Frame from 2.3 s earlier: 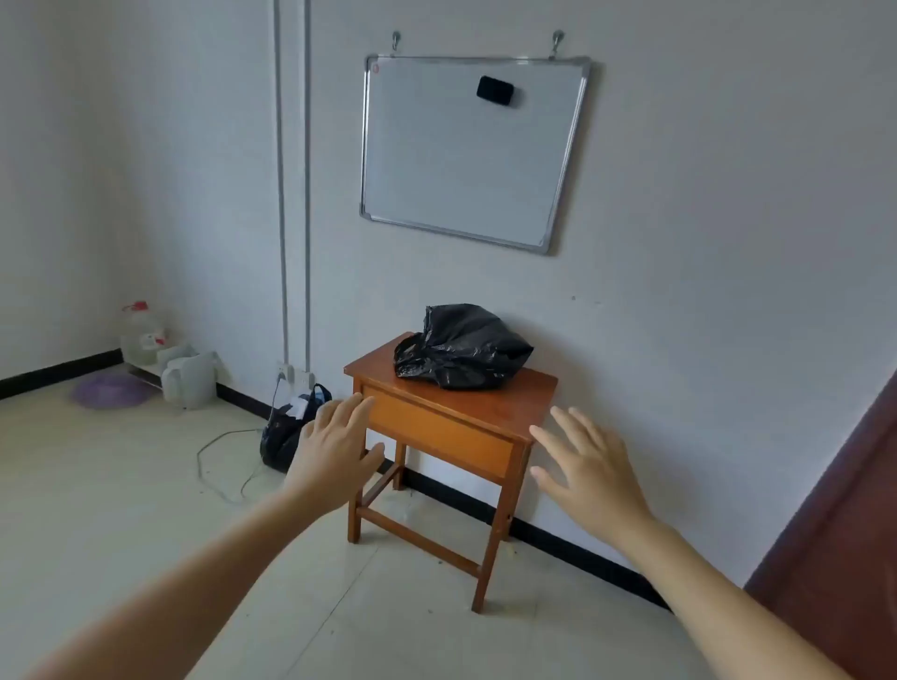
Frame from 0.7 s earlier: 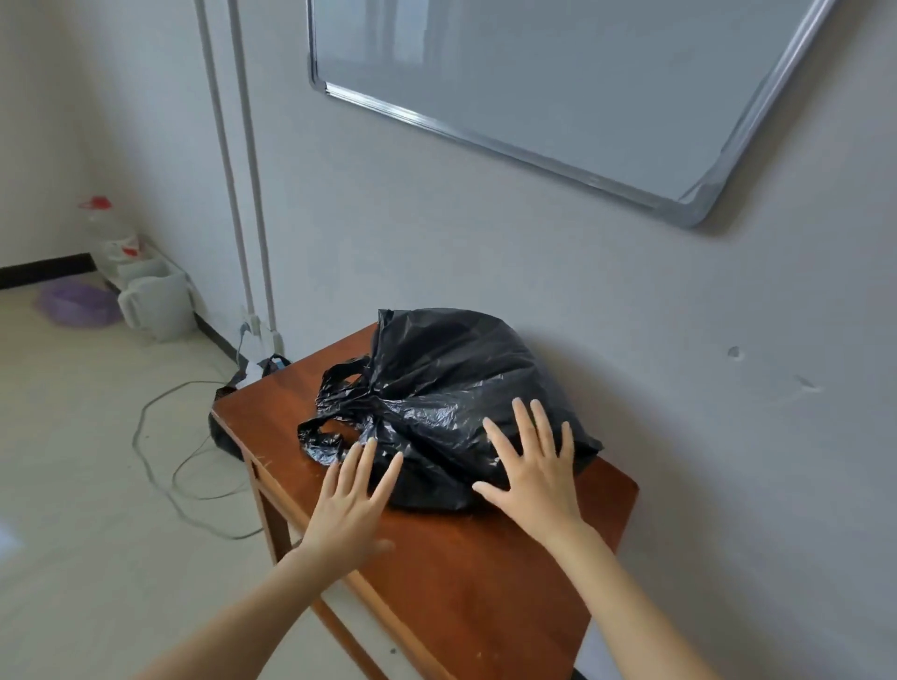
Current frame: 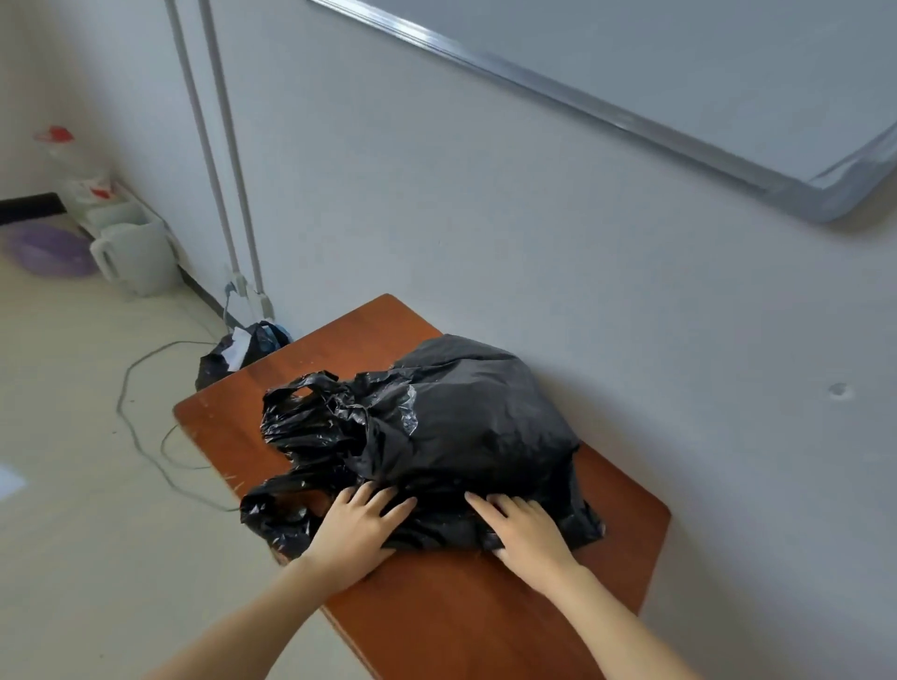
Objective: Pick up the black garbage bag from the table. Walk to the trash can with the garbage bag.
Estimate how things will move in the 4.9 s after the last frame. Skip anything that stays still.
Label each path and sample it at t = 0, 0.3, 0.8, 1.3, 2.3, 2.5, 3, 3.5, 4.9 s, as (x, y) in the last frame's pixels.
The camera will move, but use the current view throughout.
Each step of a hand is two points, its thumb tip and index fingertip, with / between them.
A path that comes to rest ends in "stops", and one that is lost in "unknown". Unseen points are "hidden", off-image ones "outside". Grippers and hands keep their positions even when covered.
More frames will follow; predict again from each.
black garbage bag: (435, 449) (391, 458) outside hidden hidden hidden hidden outside outside
left hand: (378, 601)/(404, 523) (350, 596)/(359, 521) outside unknown
right hand: (487, 590)/(467, 498) (485, 551)/(450, 494) outside unknown

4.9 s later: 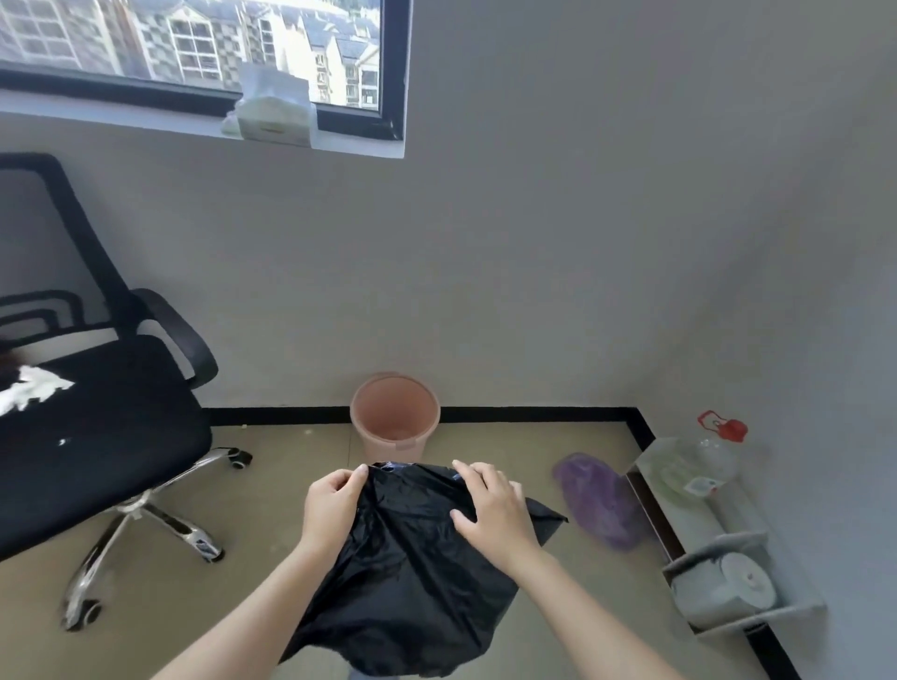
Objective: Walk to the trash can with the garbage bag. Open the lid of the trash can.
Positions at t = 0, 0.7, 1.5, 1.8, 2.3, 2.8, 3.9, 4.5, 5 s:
black garbage bag: (413, 568) (427, 384) (411, 483) (412, 486) (411, 477) stops
pink ring lid: (395, 408) (395, 408) (395, 408) (395, 408) (395, 408) (401, 418) (399, 377) (399, 352) (399, 353)
left hand: (364, 466)/(373, 490) (390, 403)/(397, 406) (378, 472)/(380, 475) (384, 472)/(377, 469) (387, 447)/(377, 430) (384, 462)/(375, 441) (389, 487)/(383, 465) (386, 489)/(382, 466) (387, 493)/(377, 484)
right hand: (451, 500)/(455, 452) (461, 402)/(449, 399) (424, 473)/(419, 474) (424, 468)/(420, 466) (415, 449)/(408, 434) (415, 446)/(406, 437) (410, 378)/(404, 366) (413, 367)/(415, 352) (434, 459)/(440, 466)

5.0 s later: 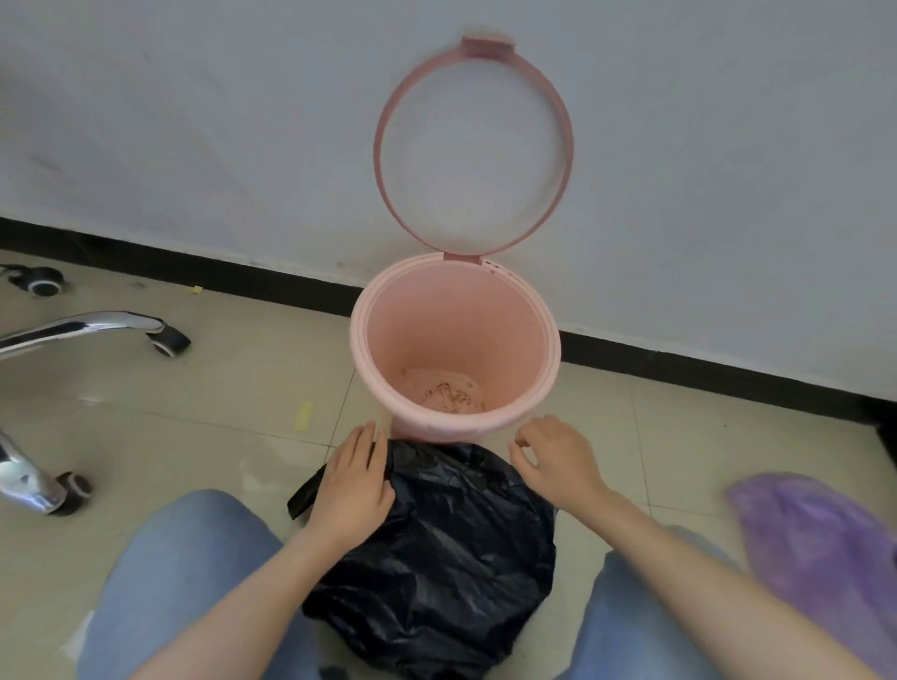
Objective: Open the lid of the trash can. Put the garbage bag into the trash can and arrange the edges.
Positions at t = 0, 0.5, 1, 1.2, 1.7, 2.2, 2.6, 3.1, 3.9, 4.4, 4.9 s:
black garbage bag: (437, 554) (445, 556) (514, 547) (613, 518) (592, 318) (517, 359) (468, 385) (474, 399) (503, 397) (500, 395) (450, 391)
left hand: (385, 488)/(372, 458) (431, 524)/(419, 484) (525, 526)/(529, 461) (575, 457)/(590, 417) (421, 245)/(421, 217) (376, 301)/(358, 262) (445, 364)/(422, 316) (455, 388)/(434, 378) (453, 399)/(442, 357) (457, 463)/(453, 402) (407, 341)/(388, 296)
right hand: (514, 443)/(523, 460) (497, 509)/(498, 453) (582, 476)/(562, 472) (642, 407)/(621, 409) (609, 228)/(600, 191) (601, 298)/(645, 259) (492, 359)/(489, 326) (487, 383)/(491, 391) (496, 350)/(487, 339) (547, 435)/(524, 403) (486, 338)/(488, 313)

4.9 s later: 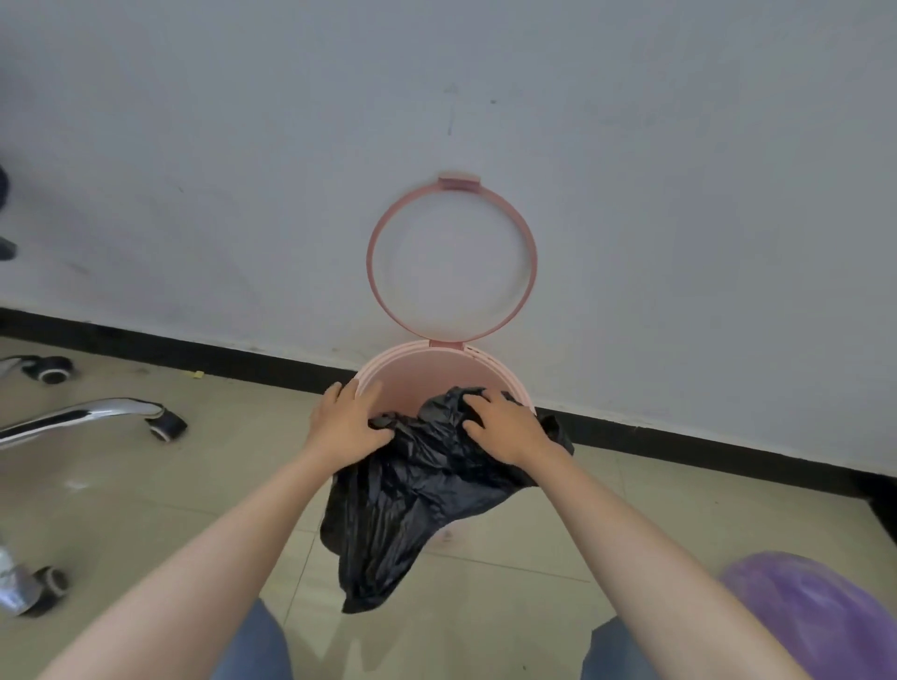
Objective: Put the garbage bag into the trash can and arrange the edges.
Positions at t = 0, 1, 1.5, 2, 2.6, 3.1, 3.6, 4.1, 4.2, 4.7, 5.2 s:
black garbage bag: (421, 477) (438, 431) (421, 442) (424, 405) (412, 426) (420, 413) (426, 422) (409, 444) (410, 438) (432, 443) (427, 446)
left hand: (391, 425)/(375, 383) (385, 375)/(399, 369) (375, 511)/(412, 463) (331, 413)/(385, 389) (373, 478)/(420, 436) (346, 502)/(370, 461) (388, 506)/(386, 523) (395, 507)/(383, 525) (441, 496)/(425, 495) (425, 523)/(419, 514) (421, 512)/(434, 477)
right hand: (465, 420)/(467, 396) (502, 388)/(503, 372) (486, 497)/(482, 468) (491, 446)/(499, 461) (464, 480)/(458, 467) (566, 417)/(573, 403) (507, 459)/(471, 434) (516, 512)/(510, 506) (507, 530)/(493, 496) (562, 464)/(548, 449) (543, 512)/(518, 472)

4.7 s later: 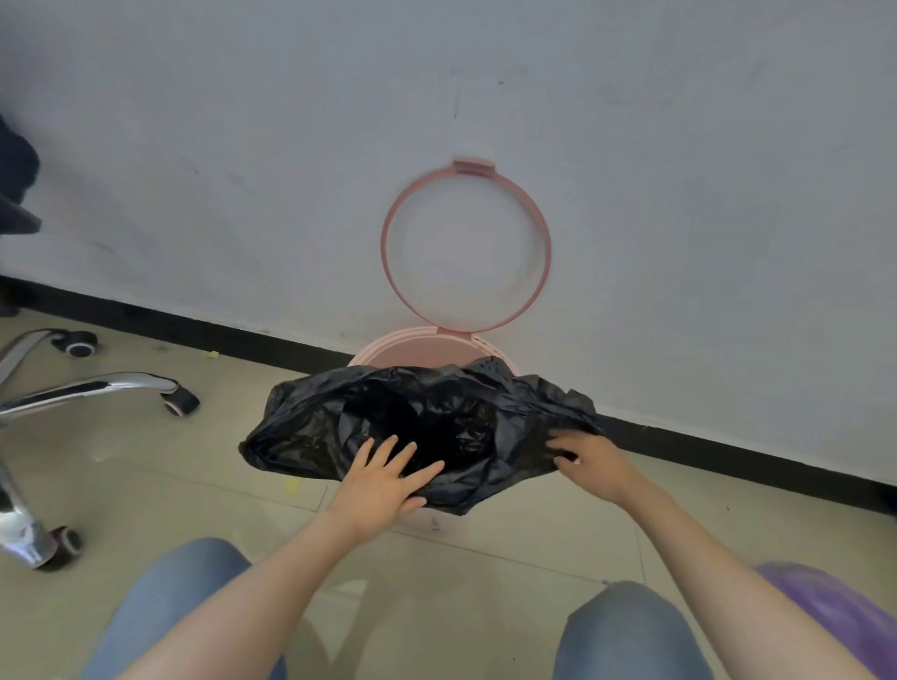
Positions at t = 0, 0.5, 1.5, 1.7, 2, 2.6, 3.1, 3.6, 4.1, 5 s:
black garbage bag: (428, 428) (423, 430) (414, 433) (410, 438) (411, 452) (412, 460) (423, 463) (421, 495) (414, 553) (421, 550)
pink trash can: (435, 428) (435, 428) (435, 428) (435, 428) (420, 445) (418, 450) (426, 450) (426, 485) (416, 546) (419, 538)
left hand: (415, 506)/(412, 497) (412, 495)/(428, 462) (380, 505)/(398, 472) (360, 558)/(381, 512) (347, 570)/(371, 533) (371, 442)/(363, 391) (356, 386)/(357, 352) (348, 399)/(372, 404) (313, 453)/(334, 451) (361, 441)/(365, 411)
right hand: (558, 456)/(546, 440) (536, 502)/(513, 461) (482, 447)/(494, 440) (496, 455)/(500, 453) (488, 410)/(503, 372) (478, 448)/(499, 406) (495, 459)/(497, 398) (511, 481)/(502, 412) (504, 520)/(486, 446) (478, 434)/(474, 417)

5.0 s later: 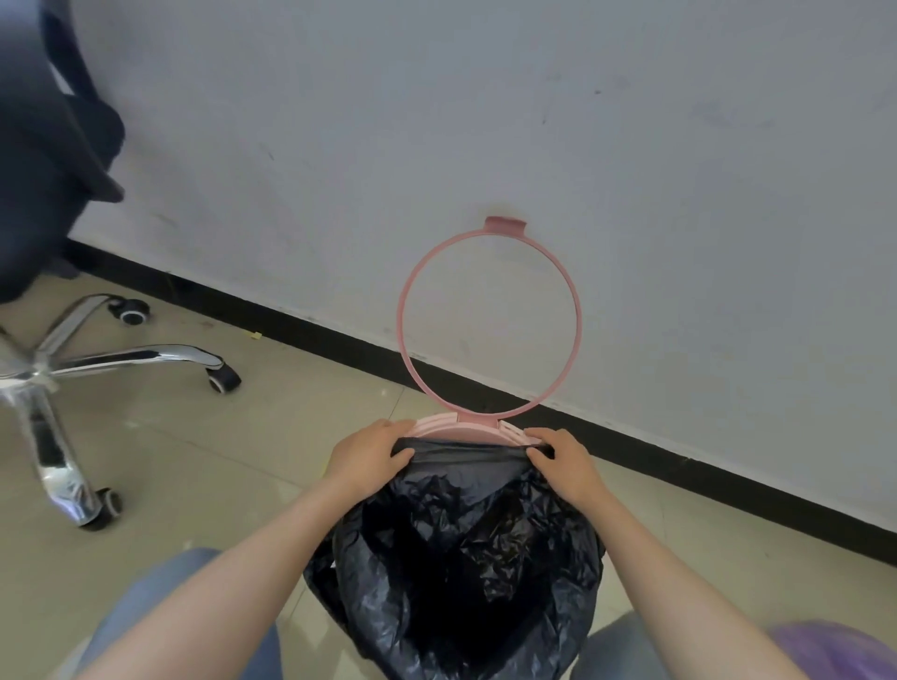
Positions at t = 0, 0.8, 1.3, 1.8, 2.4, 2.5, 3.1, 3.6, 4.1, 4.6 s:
black garbage bag: (462, 561) (458, 528) (456, 551) (455, 564) (461, 562) (458, 560) (463, 557) (466, 556) (460, 558) (462, 546)
pink trash can: (465, 550) (463, 512) (463, 547) stops
left hand: (412, 442)/(416, 412) (411, 409)/(412, 424) (428, 467)/(419, 411) (419, 521)/(425, 479) (424, 520)/(441, 472) (435, 528)/(448, 478) (395, 530)/(397, 499) (393, 502)/(378, 439) (390, 502)/(373, 438) (389, 488)/(374, 423)
right hand: (528, 448)/(523, 430) (523, 435)/(527, 437) (509, 468)/(520, 429) (521, 504)/(524, 477) (501, 536)/(491, 495) (481, 566)/(472, 522) (433, 596)/(432, 572) (385, 614)/(396, 616) (514, 479)/(537, 441) (554, 496)/(544, 449)

